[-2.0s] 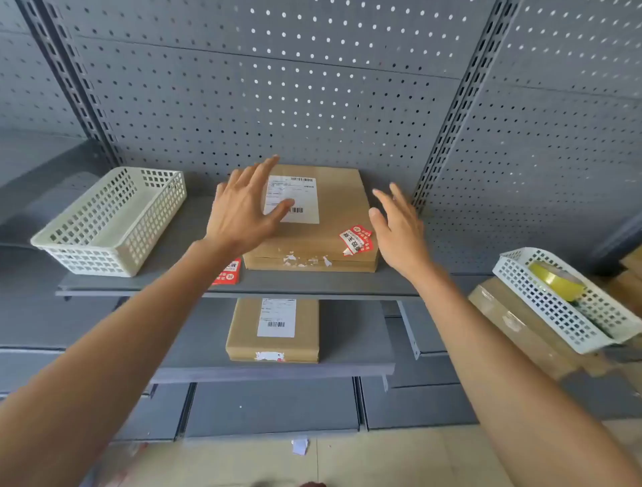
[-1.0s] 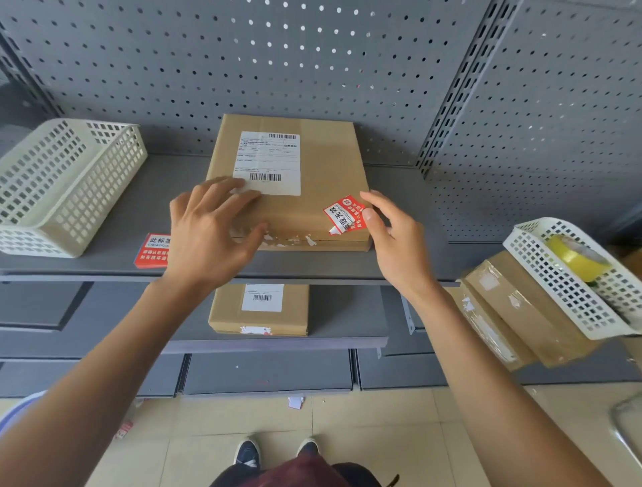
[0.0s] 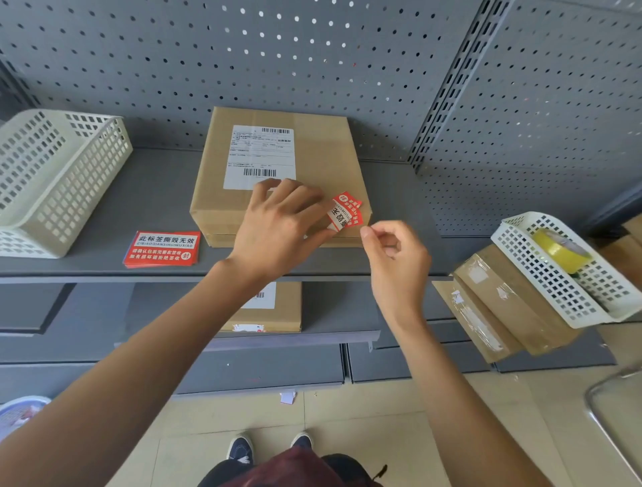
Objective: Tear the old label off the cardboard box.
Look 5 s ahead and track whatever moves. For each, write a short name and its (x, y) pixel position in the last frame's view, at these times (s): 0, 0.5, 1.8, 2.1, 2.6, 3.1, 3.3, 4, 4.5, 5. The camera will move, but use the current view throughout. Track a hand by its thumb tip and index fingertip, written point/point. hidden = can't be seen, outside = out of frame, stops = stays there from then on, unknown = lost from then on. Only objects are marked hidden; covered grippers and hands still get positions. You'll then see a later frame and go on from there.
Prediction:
torn red and white label: (345, 212) (345, 212) (348, 194) (371, 179) (323, 171) (301, 152) (293, 144) (294, 145) (300, 151) (297, 138)
left hand: (331, 219)/(325, 199) (333, 216)/(324, 201) (310, 231)/(314, 200) (316, 232)/(318, 201) (329, 159)/(335, 135) (299, 146)/(289, 152) (288, 136)/(278, 149) (279, 145)/(281, 141) (279, 145)/(290, 149) (288, 135)/(286, 145)
right hand: (367, 230)/(368, 233) (341, 233)/(333, 231) (358, 204)/(343, 208) (381, 194)/(377, 201) (343, 186)/(349, 186) (328, 151)/(325, 145) (307, 155)/(309, 143) (305, 155)/(300, 150) (318, 153)/(308, 138) (310, 130)/(308, 126)

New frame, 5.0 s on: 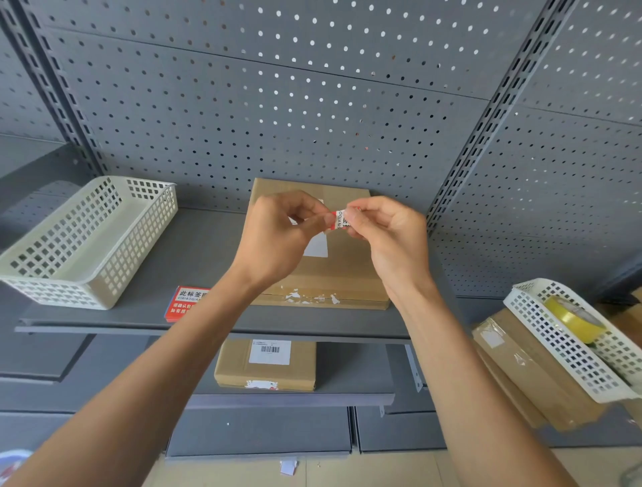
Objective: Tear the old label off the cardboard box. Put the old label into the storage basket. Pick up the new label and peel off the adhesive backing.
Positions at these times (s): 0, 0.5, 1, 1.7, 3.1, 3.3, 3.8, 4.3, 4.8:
torn red and white label: (339, 219) (291, 205) (96, 185) (82, 232) (85, 268) stops
intact red and white label: (187, 302) (187, 302) (187, 302) (187, 302) (187, 302) (187, 302) (199, 307) (192, 309) (189, 266)
left hand: (331, 215)/(329, 224) (276, 205)/(281, 210) (83, 181)/(79, 184) (53, 232)/(64, 233) (162, 259)/(172, 256) (171, 287)/(179, 281) (192, 329)/(185, 309) (180, 314)/(178, 307) (156, 259)/(166, 260)
right hand: (349, 211)/(348, 209) (306, 197)/(304, 194) (123, 178)/(123, 171) (94, 220)/(94, 220) (179, 269)/(177, 255) (188, 288)/(185, 278) (205, 321)/(209, 303) (207, 307)/(209, 310) (222, 272)/(231, 255)

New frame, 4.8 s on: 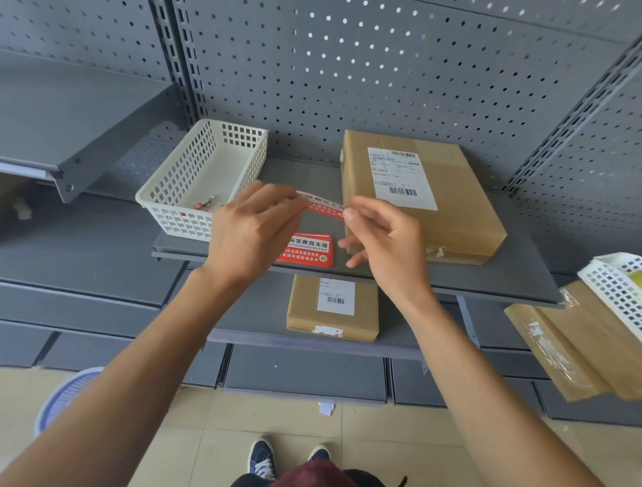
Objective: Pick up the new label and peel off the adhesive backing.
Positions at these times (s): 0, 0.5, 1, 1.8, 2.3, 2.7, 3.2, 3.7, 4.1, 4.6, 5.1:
intact red and white label: (321, 205) (425, 154) (471, 128) (468, 123) (466, 121) (480, 113) (490, 125) (487, 123) (473, 122) (457, 121) (444, 92)
left hand: (293, 195)/(298, 198) (394, 167)/(399, 138) (448, 131)/(456, 142) (444, 125)/(444, 139) (442, 127)/(446, 137) (490, 129)/(486, 111) (483, 128)/(491, 129) (479, 125)/(487, 126) (479, 125)/(483, 132) (443, 107)/(452, 120) (406, 86)/(417, 103)
right hand: (351, 213)/(352, 198) (458, 175)/(447, 173) (524, 156)/(507, 159) (512, 160)/(500, 160) (510, 151)/(496, 159) (507, 134)/(489, 146) (501, 131)/(486, 136) (498, 126)/(484, 134) (489, 135)/(484, 144) (497, 146)/(497, 141) (513, 150)/(510, 148)

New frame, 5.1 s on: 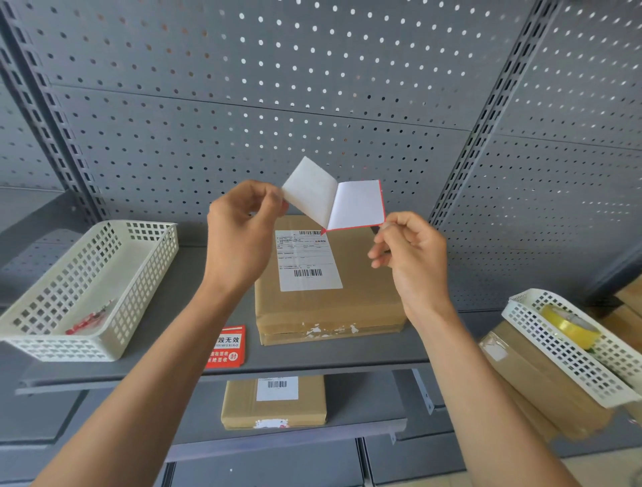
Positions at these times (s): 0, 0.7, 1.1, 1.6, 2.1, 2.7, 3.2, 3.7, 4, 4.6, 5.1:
intact red and white label: (309, 192) (291, 200) (282, 206) (280, 222) (272, 222) (260, 200) (199, 192) (29, 204) outside outside outside
white backing paper: (357, 205) (368, 216) (377, 205) (398, 187) (414, 169) (427, 146) (309, 153) (145, 157) (60, 186) (63, 275) (103, 282)
left hand: (271, 192)/(285, 204) (245, 194)/(257, 206) (237, 199)/(251, 210) (245, 215)/(249, 224) (237, 214)/(241, 221) (229, 204)/(239, 209) (166, 192)/(176, 194) outside outside outside outside
right hand: (386, 232)/(381, 232) (406, 232)/(401, 231) (413, 228)/(409, 228) (431, 206)/(427, 207) (449, 185)/(446, 185) (441, 165)/(437, 162) (330, 168)/(325, 170) (175, 169)/(164, 172) (92, 196)/(78, 199) (84, 269)/(76, 273) (119, 272)/(117, 279)

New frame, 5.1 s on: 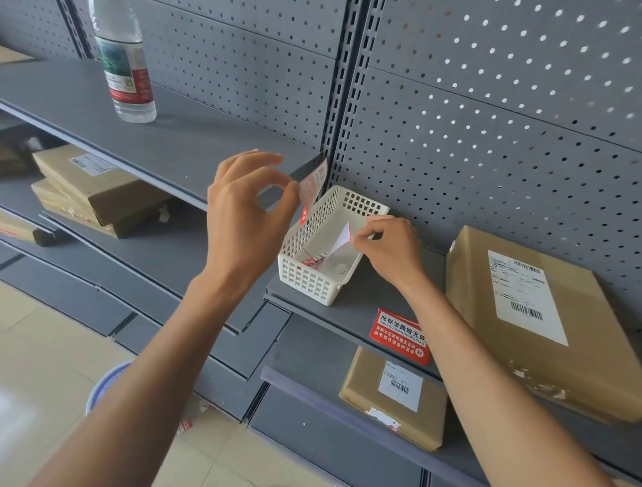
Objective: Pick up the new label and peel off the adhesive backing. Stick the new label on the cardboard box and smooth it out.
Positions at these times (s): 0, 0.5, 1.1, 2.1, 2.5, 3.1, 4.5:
intact red and white label: (312, 187) (342, 194) (472, 229) (633, 290) outside (585, 380) (543, 389)
white backing paper: (340, 239) (341, 256) stops
left hand: (293, 184)/(295, 191) (326, 193)/(320, 203) (464, 229)/(446, 242) (572, 270)/(576, 280) (618, 318)/(619, 322) (543, 371)/(550, 369) (514, 377)/(509, 373)
right hand: (359, 237)/(355, 242) (380, 206)/(373, 214) (484, 227)/(475, 247) outside outside (627, 405)/(624, 409) (574, 406)/(570, 414)

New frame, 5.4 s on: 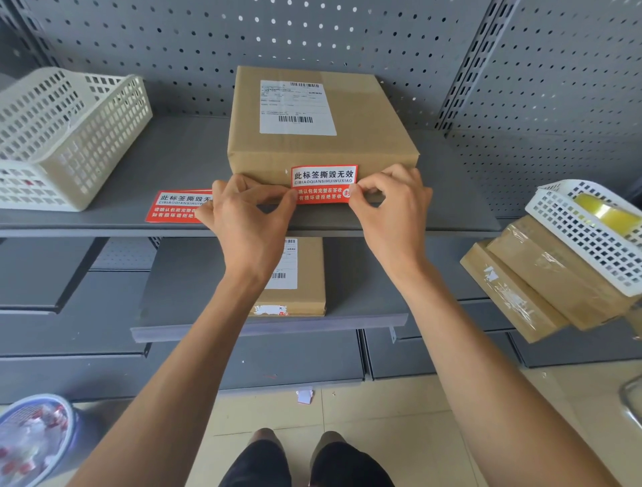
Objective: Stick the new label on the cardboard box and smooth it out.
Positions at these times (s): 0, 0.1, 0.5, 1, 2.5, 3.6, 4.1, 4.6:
large cardboard box: (318, 129) (318, 129) (318, 129) (318, 129) (323, 80) (326, 70) (322, 62) (325, 56)
intact red and white label: (324, 185) (324, 185) (320, 183) (319, 181) (324, 66) (325, 53) (323, 43) (324, 37)
left hand: (293, 183)/(291, 188) (293, 183)/(292, 189) (289, 180)/(289, 190) (282, 175)/(263, 180) outside (309, 8)/outside outside (317, 13)/outside
right hand: (354, 186)/(356, 200) (352, 188)/(354, 200) (351, 185)/(353, 200) (357, 179)/(374, 183) (348, 2)/(402, 23) (345, 6)/(401, 6) (385, 0)/outside (347, 17)/outside

